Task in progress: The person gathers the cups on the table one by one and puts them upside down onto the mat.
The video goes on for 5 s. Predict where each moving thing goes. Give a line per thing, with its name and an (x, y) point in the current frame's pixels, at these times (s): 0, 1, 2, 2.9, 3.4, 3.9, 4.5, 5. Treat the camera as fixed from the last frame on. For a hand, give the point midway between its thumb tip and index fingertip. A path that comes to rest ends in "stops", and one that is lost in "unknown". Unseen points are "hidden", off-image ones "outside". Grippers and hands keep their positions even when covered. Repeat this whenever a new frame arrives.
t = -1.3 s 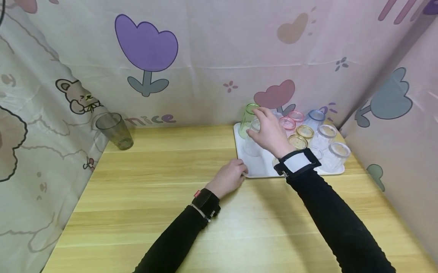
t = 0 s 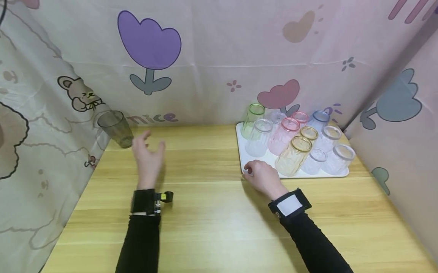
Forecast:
smoky gray glass cup: (116, 129) (117, 128) (125, 125) (174, 134) (208, 142) (222, 149) (239, 140) (263, 145)
left hand: (157, 136) (110, 125) (111, 121) (164, 131) (198, 140) (212, 142) (230, 152) (251, 175)
right hand: (248, 174) (249, 178) (249, 173) (238, 153) (235, 148) (235, 152) (250, 138) (268, 135)

